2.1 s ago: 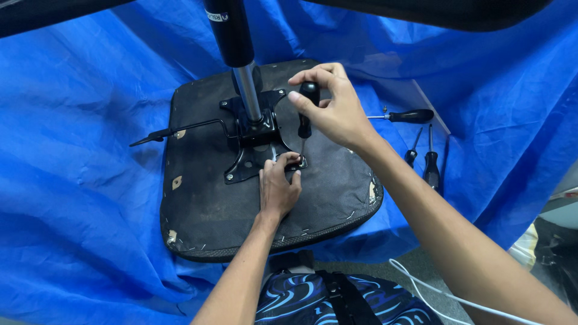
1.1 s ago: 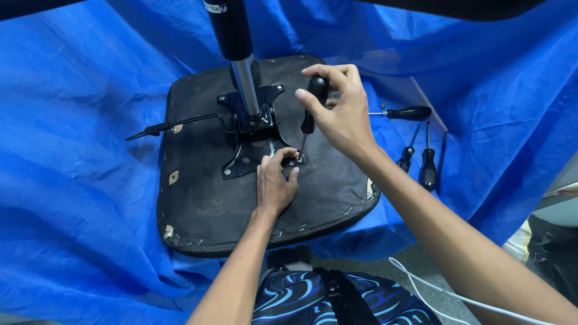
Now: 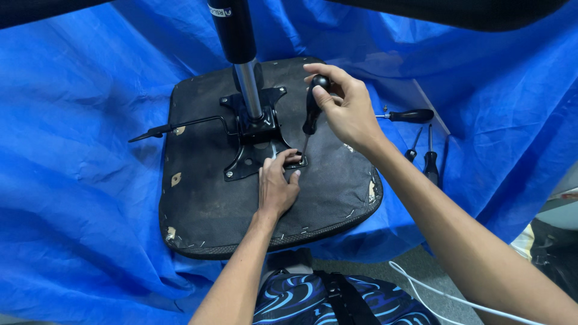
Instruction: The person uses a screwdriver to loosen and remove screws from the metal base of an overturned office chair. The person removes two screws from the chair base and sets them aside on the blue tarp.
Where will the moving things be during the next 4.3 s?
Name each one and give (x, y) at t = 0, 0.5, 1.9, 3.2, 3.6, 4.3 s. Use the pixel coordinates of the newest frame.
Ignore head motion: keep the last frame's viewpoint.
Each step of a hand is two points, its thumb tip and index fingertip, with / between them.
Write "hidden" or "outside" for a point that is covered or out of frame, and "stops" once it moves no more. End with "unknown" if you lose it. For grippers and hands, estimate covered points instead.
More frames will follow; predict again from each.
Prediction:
left hand: (298, 175)/(296, 152) (298, 174)/(296, 150) (298, 172)/(295, 165) (296, 173)/(299, 156) (301, 168)/(294, 161) (299, 163)/(293, 157)
right hand: (311, 88)/(305, 66) (309, 96)/(298, 74) (318, 89)/(308, 72) (307, 90)/(303, 72) (304, 92)/(304, 74) (300, 97)/(305, 74)

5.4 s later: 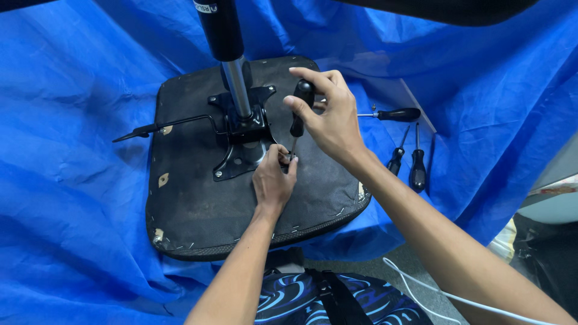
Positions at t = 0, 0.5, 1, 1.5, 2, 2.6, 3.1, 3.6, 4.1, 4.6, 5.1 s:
right hand: (289, 102)/(294, 73) (289, 105)/(290, 81) (294, 106)/(291, 80) (292, 102)/(288, 78) (292, 99)/(287, 73) (290, 100)/(294, 72) (299, 98)/(300, 77) (299, 93)/(299, 77) (289, 98)/(292, 80) (286, 97)/(285, 83) (287, 99)/(279, 82)

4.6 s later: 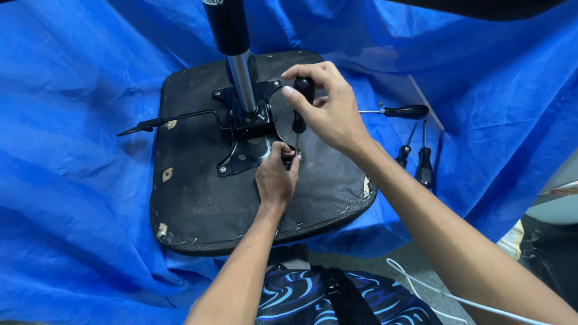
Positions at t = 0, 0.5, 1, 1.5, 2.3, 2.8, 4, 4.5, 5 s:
right hand: (289, 93)/(289, 79) (290, 95)/(282, 78) (300, 94)/(286, 76) (301, 87)/(292, 69) (292, 90)/(291, 53) (300, 96)/(291, 68) (294, 91)/(302, 76) (290, 93)/(288, 81) (300, 84)/(285, 70)

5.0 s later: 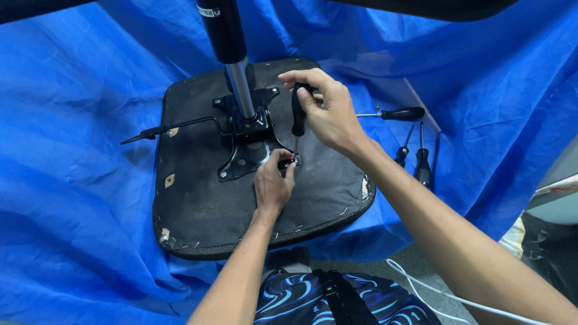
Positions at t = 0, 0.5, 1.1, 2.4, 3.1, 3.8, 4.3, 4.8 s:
right hand: (295, 90)/(281, 77) (299, 91)/(287, 79) (292, 97)/(285, 77) (279, 98)/(281, 89) (296, 89)/(282, 71) (294, 98)/(291, 80) (287, 100)/(285, 88) (282, 102)/(277, 91)

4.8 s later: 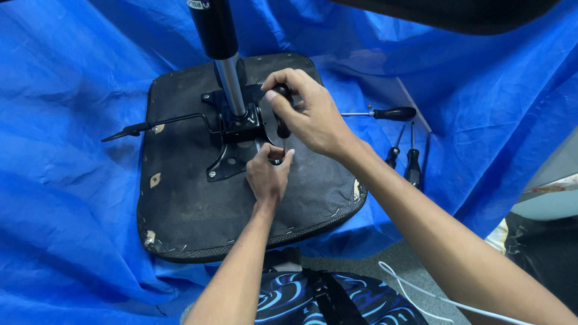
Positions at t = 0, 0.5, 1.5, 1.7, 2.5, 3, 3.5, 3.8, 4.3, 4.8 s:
black-handled screwdriver: (284, 121) (284, 116) (285, 117) (290, 116) (297, 106) (289, 107) (292, 118) stops
left hand: (290, 152)/(283, 155) (287, 150)/(285, 147) (291, 153)/(284, 154) (292, 153)/(284, 154) (281, 166)/(279, 146) stops
right hand: (271, 98)/(267, 86) (275, 100)/(269, 78) (269, 97)/(276, 86) (273, 94)/(285, 89) (279, 74)/(290, 72) (291, 82)/(283, 54) (279, 91)/(286, 90) (289, 87)/(291, 71) (289, 88)/(286, 71) (277, 95)/(284, 75)

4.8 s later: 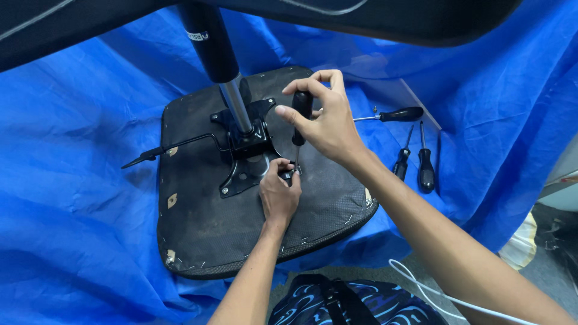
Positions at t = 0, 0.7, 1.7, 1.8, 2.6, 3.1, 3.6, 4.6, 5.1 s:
black-handled screwdriver: (300, 128) (297, 130) (294, 137) (294, 136) (287, 137) (292, 136) (293, 133) (298, 129) (292, 128)
right hand: (283, 111)/(288, 92) (294, 107)/(282, 86) (283, 104)/(282, 100) (278, 118)/(285, 101) (283, 114)/(274, 95) (277, 118)/(282, 112) (285, 115)/(282, 96) (288, 102)/(283, 85) (277, 110)/(281, 91)

